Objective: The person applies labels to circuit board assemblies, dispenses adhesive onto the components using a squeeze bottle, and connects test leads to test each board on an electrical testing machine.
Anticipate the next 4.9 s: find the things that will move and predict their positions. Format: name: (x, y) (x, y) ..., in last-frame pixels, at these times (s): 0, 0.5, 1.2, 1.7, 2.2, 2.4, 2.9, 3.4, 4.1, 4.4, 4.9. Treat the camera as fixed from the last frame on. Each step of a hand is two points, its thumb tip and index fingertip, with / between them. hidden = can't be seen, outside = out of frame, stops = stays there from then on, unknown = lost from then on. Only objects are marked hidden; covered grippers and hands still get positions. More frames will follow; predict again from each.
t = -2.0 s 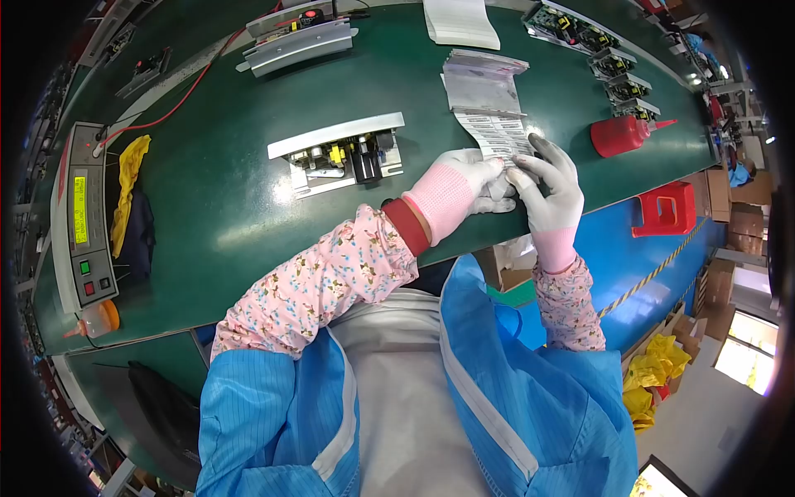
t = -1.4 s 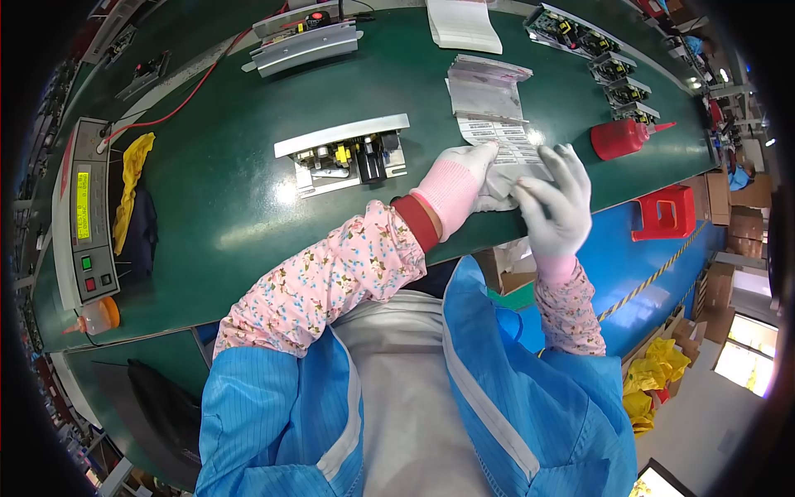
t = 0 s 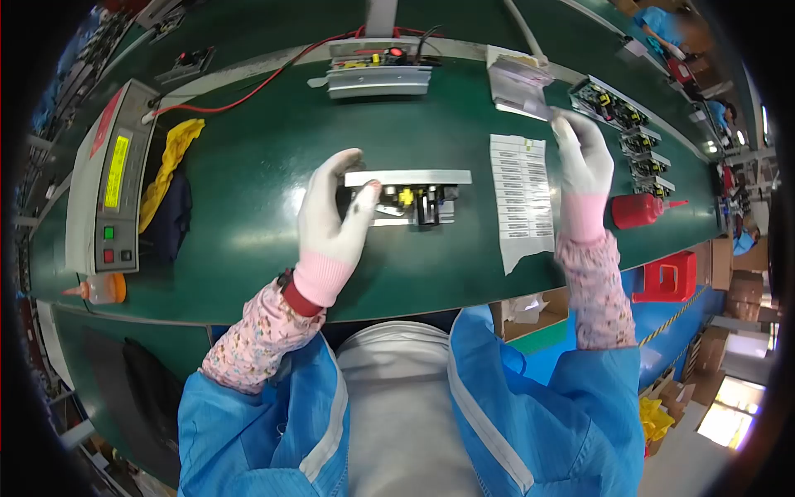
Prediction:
circuit board in aluminium frame: (410, 198) (416, 202) (414, 201) (416, 201) (412, 200) (419, 200) (427, 162) (414, 160) (414, 157) (421, 158) (421, 160)
red squeeze bottle: (637, 210) (637, 210) (637, 210) (637, 210) (637, 210) (637, 210) (637, 210) (633, 212) (512, 240) (497, 237) (512, 234)
small barcode sticker: hidden (416, 182) (411, 182) (420, 181) (410, 183) (411, 183) hidden hidden hidden (426, 130) (427, 133)
left hand: (376, 190)/(364, 160) (379, 173)/(388, 166) (388, 180)/(390, 174) (393, 186)/(391, 175) (390, 184)/(385, 168) (380, 177)/(372, 155) (416, 211)/(414, 170) (409, 216)/(419, 190) (411, 217)/(414, 186) (414, 220)/(408, 181) (417, 224)/(409, 181)
right hand: (554, 128)/(556, 114) (434, 175)/(431, 182) (429, 176)/(431, 182) (439, 172)/(440, 175) (430, 212)/(422, 177) (470, 193)/(474, 146) (476, 164)/(470, 146) (635, 213)/(635, 183) (500, 256)/(550, 168) (471, 256)/(547, 179) (482, 246)/(541, 189)

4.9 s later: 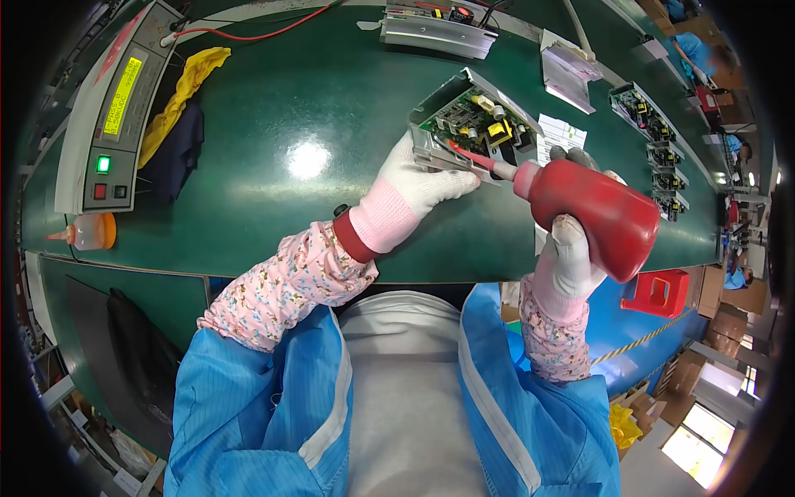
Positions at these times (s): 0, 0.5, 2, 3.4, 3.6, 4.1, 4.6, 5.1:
circuit board in aluminium frame: (475, 124) (465, 114) (464, 150) (461, 160) (444, 178) (452, 190) (458, 208) (463, 179)
red squeeze bottle: (591, 214) (639, 217) (678, 240) (663, 219) (652, 197) (638, 188) (645, 183) (647, 201)
left hand: (470, 187)/(466, 142) (469, 161)/(477, 126) (472, 214)/(473, 89) (441, 156)/(489, 131) (423, 124)/(489, 159) (450, 137)/(489, 172) (455, 164)/(475, 188) (465, 138)/(487, 156)
right hand: (543, 221)/(604, 177) (634, 233)/(627, 184) (685, 261)/(662, 191) (657, 208)/(659, 190) (657, 201)/(646, 169) (619, 199)/(627, 154) (631, 189)/(638, 152) (660, 200)/(631, 171)

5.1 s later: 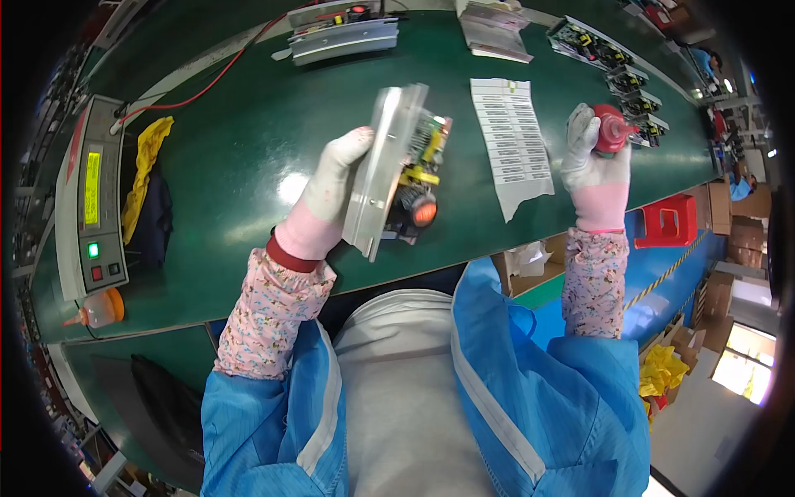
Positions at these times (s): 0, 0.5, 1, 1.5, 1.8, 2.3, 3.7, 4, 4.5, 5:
circuit board in aluminium frame: (397, 170) (391, 162) (391, 166) (391, 166) (391, 166) (396, 165) (353, 47) (346, 31) (339, 34) (339, 34)
circuit board in aluminium frame: (343, 32) (343, 32) (367, 29) (346, 17) (242, 2) (191, 39) stops
red squeeze bottle: (607, 130) (620, 142) stops
black test lead with clip: (382, 4) (382, 4) (386, 1) (427, 14) (417, 50) (418, 50) (381, 6) stops
left hand: (371, 133)/(411, 141) (367, 143)/(348, 134) (362, 33)/(349, 8) (342, 35)/outside (243, 14)/outside (356, 180)/(362, 150) (340, 61)/(336, 52) (327, 36)/(327, 15) (91, 255)/(68, 267) (145, 180)/(112, 177)
right hand: (624, 125)/(583, 105) (621, 154)/(614, 136) (376, 7)/(394, 10) (422, 21)/(429, 25) (416, 57)/(418, 57) (415, 57)/(420, 60) (487, 105)/(492, 88) (496, 122)/(499, 105) (518, 148)/(521, 127) (515, 212)/(526, 189)

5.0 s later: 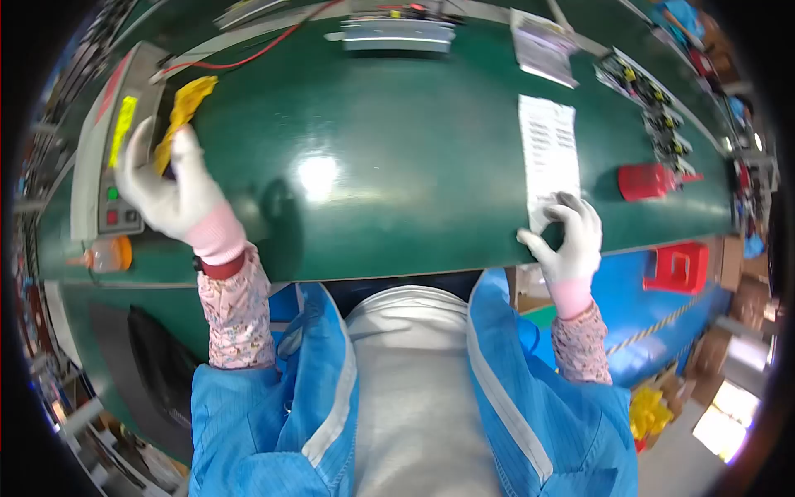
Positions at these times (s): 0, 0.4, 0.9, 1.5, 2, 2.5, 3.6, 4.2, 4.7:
white barcode label sheet: (550, 159) (572, 152) (579, 169) (581, 143) (565, 125) stops
circuit board in aluminium frame: (620, 75) (620, 75) (620, 75) (620, 75) (613, 68) (568, 41) (457, 143) stops
small barcode sticker: hidden hidden (566, 197) (625, 154) (628, 40) hidden (458, 119) stops
left hand: (184, 131)/(150, 121) (555, 196)/(554, 208) (551, 171)/(558, 177) (564, 180)/(557, 163) (530, 183)/(529, 135) (554, 217)/(559, 185) (426, 117)/(432, 113) (438, 123)/(432, 113) (430, 115)/(420, 100)
right hand: (538, 229)/(553, 208) (546, 218)/(556, 205) (576, 209)/(581, 189) (639, 176)/(635, 161) (623, 57)/(629, 35) (590, 46)/outside (479, 102)/(477, 113) (483, 113)/(485, 107) (513, 139)/(518, 94)

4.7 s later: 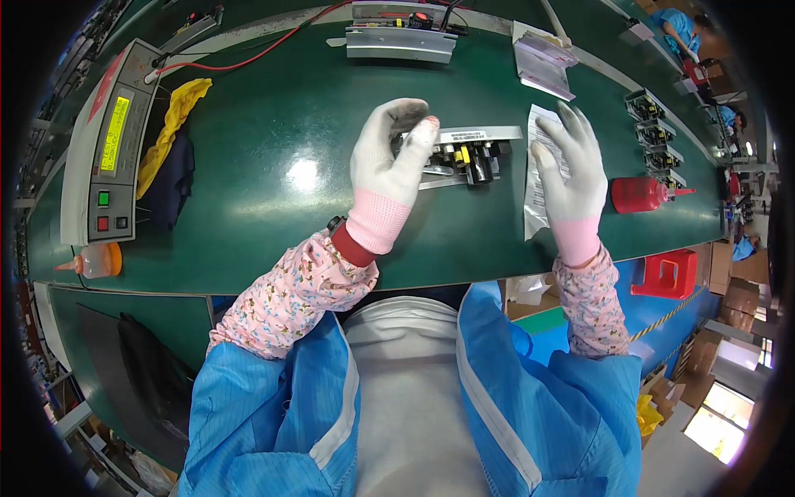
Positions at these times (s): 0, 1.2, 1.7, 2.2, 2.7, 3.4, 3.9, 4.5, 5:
circuit board in aluminium frame: (460, 155) (440, 107) (448, 115) (453, 119) (454, 121) (450, 113) (447, 109) (443, 142) (451, 148)
red squeeze bottle: (637, 194) (634, 174) (585, 191) (569, 196) (587, 179) (591, 204) (595, 199) (670, 219) (644, 211)
small barcode sticker: (466, 135) hidden (481, 89) (484, 93) (485, 95) hidden hidden hidden hidden
left hand: (436, 129)/(425, 114) (447, 157)/(452, 115) (448, 169)/(447, 138) (453, 175)/(450, 136) (453, 174)/(450, 133) (453, 152)/(455, 117) (443, 142)/(449, 107) (451, 209)/(447, 103) (461, 217)/(457, 101)
right hand: (515, 155)/(522, 111) (628, 173)/(635, 158) (542, 206)/(599, 135) (515, 204)/(580, 153) (581, 187)/(604, 137) (562, 209)/(599, 174) (581, 200)/(590, 163) (691, 251)/(672, 177) (609, 214)/(656, 182)

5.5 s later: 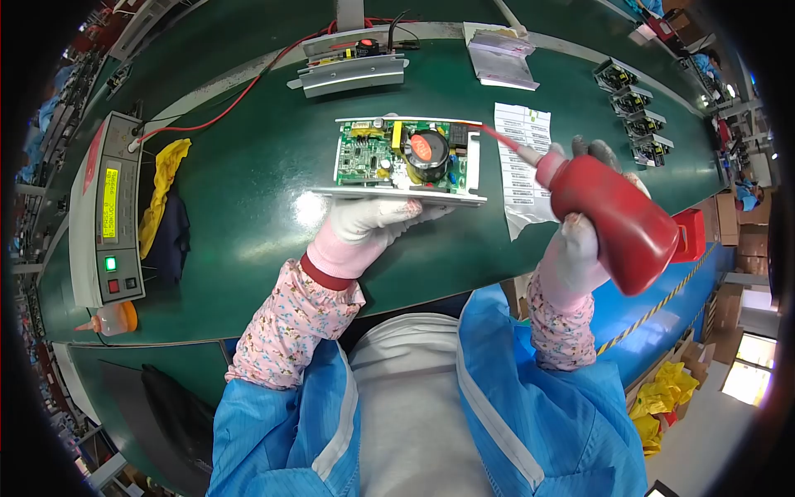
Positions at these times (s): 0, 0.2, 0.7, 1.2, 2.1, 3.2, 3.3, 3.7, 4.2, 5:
circuit board in aluminium frame: (353, 66) (353, 66) (353, 66) (353, 66) (353, 66) (354, 53) (299, 27) (253, 34) (212, 61) (212, 61)
circuit board in aluminium frame: (405, 159) (401, 171) (405, 201) (419, 212) (409, 181) (410, 189) (410, 189) (410, 189) (409, 181) (396, 151)
red squeeze bottle: (611, 219) (624, 176) (598, 143) (599, 142) (618, 160) stops
black test lead with clip: (391, 35) (391, 35) (391, 35) (391, 35) (391, 35) (435, 38) (434, 74) (428, 88) (428, 90) (434, 120)
left hand: (408, 221)/(424, 156) (391, 200)/(423, 150) (366, 144)/(435, 156) (393, 167)/(434, 185) (396, 162)/(368, 147) (361, 82)/(353, 46) (318, 56)/(295, 26) (265, 42)/(257, 21) (381, 205)/(385, 183) (397, 186)/(396, 171)
right hand: (561, 207)/(626, 170) (614, 166)/(634, 143) (586, 153)/(583, 115) (581, 155)/(582, 107) (628, 165)/(614, 149) (436, 35)/(441, 37) (433, 70)/(435, 76) (429, 87)/(433, 86) (428, 96)/(437, 98) (427, 131)/(444, 131)

